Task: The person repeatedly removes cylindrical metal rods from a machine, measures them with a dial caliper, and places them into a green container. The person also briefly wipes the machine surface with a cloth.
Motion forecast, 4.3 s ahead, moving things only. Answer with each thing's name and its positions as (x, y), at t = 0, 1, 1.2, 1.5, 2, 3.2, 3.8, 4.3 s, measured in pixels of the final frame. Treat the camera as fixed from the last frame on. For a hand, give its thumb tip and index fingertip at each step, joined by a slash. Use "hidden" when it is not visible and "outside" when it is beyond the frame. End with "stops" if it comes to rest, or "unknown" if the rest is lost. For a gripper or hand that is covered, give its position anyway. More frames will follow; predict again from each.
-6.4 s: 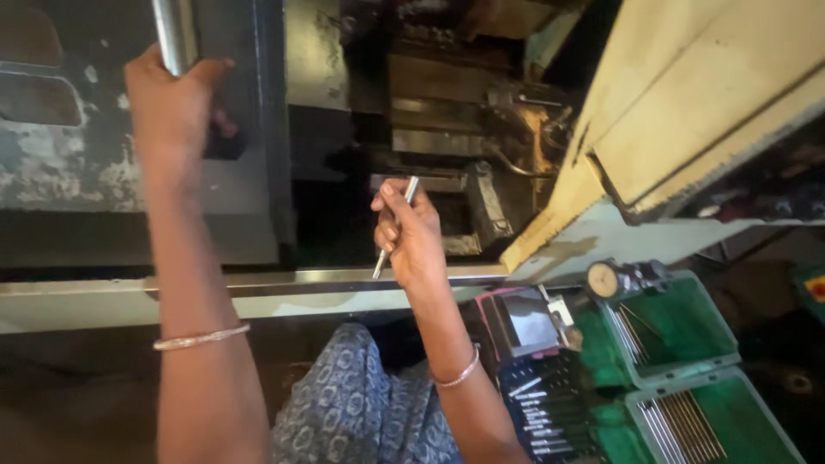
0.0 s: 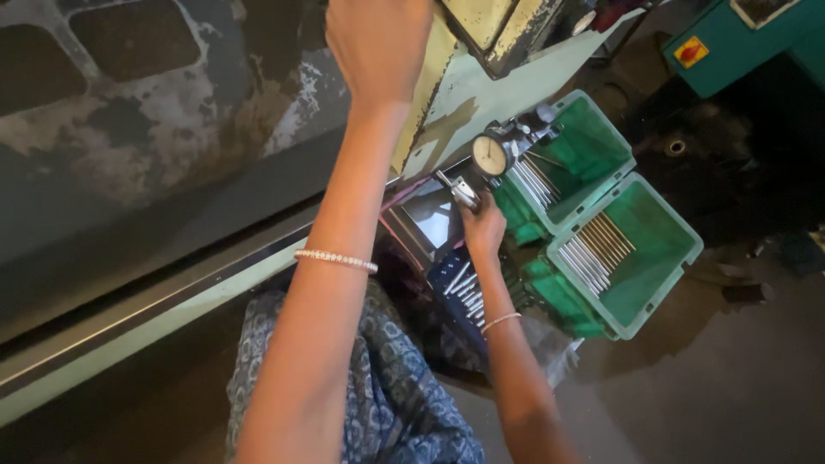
steel rod: (467, 193) (458, 198) (435, 209) (411, 223) (411, 235) (462, 222) (410, 240) (404, 250)
brass-coloured flat gauge plate: hidden (419, 212) (410, 223) (380, 279) (379, 281) (337, 258) (372, 287) (372, 290)
dark grey flat gauge plate: hidden hidden hidden (399, 233) (407, 223) (409, 241) (398, 252) (399, 239)
left hand: outside (353, 213)/(374, 224) (395, 212)/(408, 223) (380, 221)/(395, 239) (387, 226)/(404, 237) (315, 216)/(344, 237) (381, 231)/(391, 249) (388, 238)/(400, 248)
right hand: (462, 198)/(479, 193) (426, 201)/(420, 214) (416, 216)/(413, 217) (422, 228)/(421, 223) (405, 250)/(401, 235) (438, 233)/(433, 238) (433, 246)/(425, 238) (414, 266)/(414, 259)

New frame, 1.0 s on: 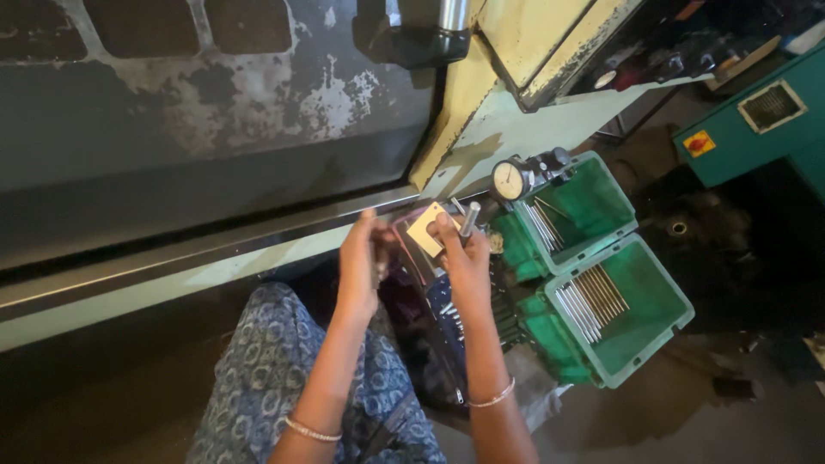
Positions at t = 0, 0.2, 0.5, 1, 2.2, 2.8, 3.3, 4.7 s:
steel rod: (468, 223) (445, 228) (421, 236) (419, 246) (466, 247) (417, 250) (410, 260) (422, 240)
brass-coloured flat gauge plate: (429, 228) (419, 236) (380, 283) (380, 285) (345, 256) (372, 290) (371, 292) hidden
left hand: (368, 219)/(384, 234) (408, 223)/(417, 237) (392, 230)/(402, 249) (398, 236)/(411, 249) (335, 213)/(356, 238) (392, 239)/(397, 258) (396, 247)/(405, 259) (375, 214)/(400, 211)
right hand: (438, 220)/(430, 231) (427, 231)/(423, 232) (430, 242)/(430, 239) (411, 259)/(409, 245) (443, 252)/(436, 256) (437, 259)/(432, 252) (416, 275)/(416, 270) (411, 253)/(421, 247)

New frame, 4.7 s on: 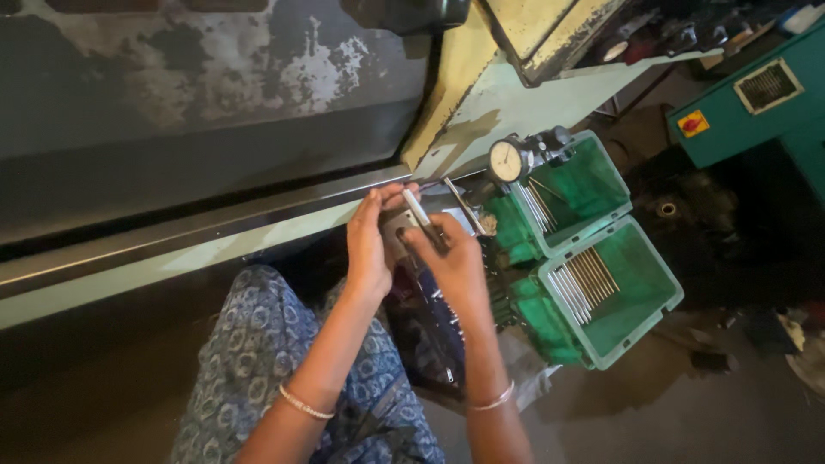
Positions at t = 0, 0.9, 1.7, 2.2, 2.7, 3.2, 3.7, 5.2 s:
steel rod: (423, 219) (472, 203) (462, 216) (462, 201) (462, 202) (544, 198) (537, 208) hidden
left hand: (373, 191)/(399, 188) (388, 224)/(396, 220) (392, 233)/(400, 230) (389, 231)/(398, 228) (391, 231)/(400, 229) (406, 240)/(416, 238) (438, 289)/(435, 272) (300, 22)/outside
right hand: (412, 233)/(421, 226) (466, 218)/(476, 214) (445, 224)/(451, 217) (451, 206)/(457, 204) (453, 204)/(460, 201) (534, 202)/(535, 201) (532, 198)/(538, 199) (499, 128)/(486, 98)

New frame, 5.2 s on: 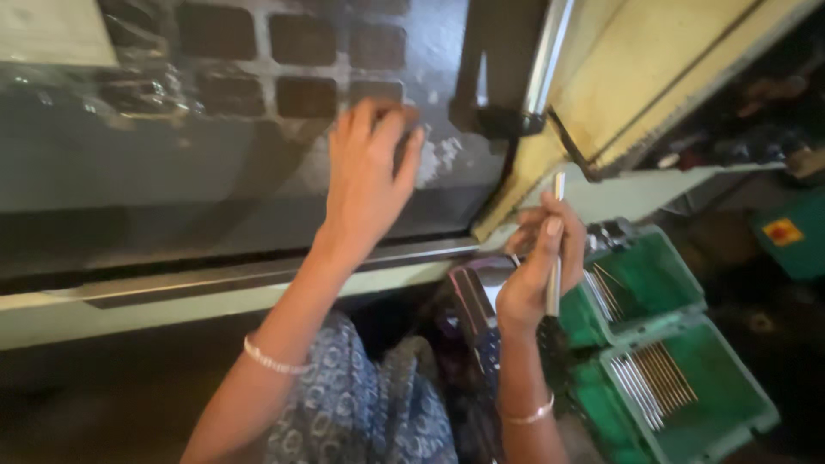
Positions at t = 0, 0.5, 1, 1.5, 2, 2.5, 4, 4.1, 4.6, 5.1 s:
steel rod: (556, 245) (430, 66) (408, 72) stops
left hand: (416, 140)/(412, 119) (366, 54)/outside (361, 59)/outside (359, 58)/outside (360, 57)/outside (359, 59)/outside (363, 57)/outside stops
right hand: (557, 221)/(548, 198) (412, 51)/(425, 15) (395, 56)/(400, 22) (396, 56)/(400, 23) (398, 58)/(400, 25) stops

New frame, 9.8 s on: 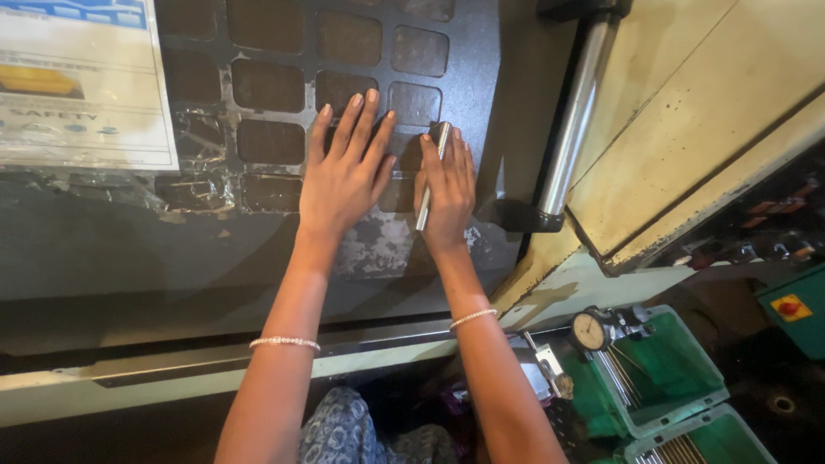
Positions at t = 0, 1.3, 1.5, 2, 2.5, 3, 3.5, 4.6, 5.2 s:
steel rod: (433, 177) (435, 176) (433, 176) (444, 229) (578, 314) (529, 342) (524, 367) (530, 370) (515, 357)
left hand: (392, 156)/(389, 112) (392, 157)/(391, 114) (389, 157)/(393, 116) (393, 171)/(404, 142) (574, 161)/(545, 145) (564, 162)/(536, 147) (562, 163)/(537, 149) (550, 173)/(527, 152) (553, 173)/(531, 154)
right hand: (427, 163)/(427, 135) (426, 165)/(428, 135) (427, 163)/(428, 135) (435, 213)/(438, 190) (587, 295)/(577, 274) (544, 338)/(528, 324) (540, 348)/(513, 325) (540, 356)/(525, 332) (527, 351)/(515, 365)

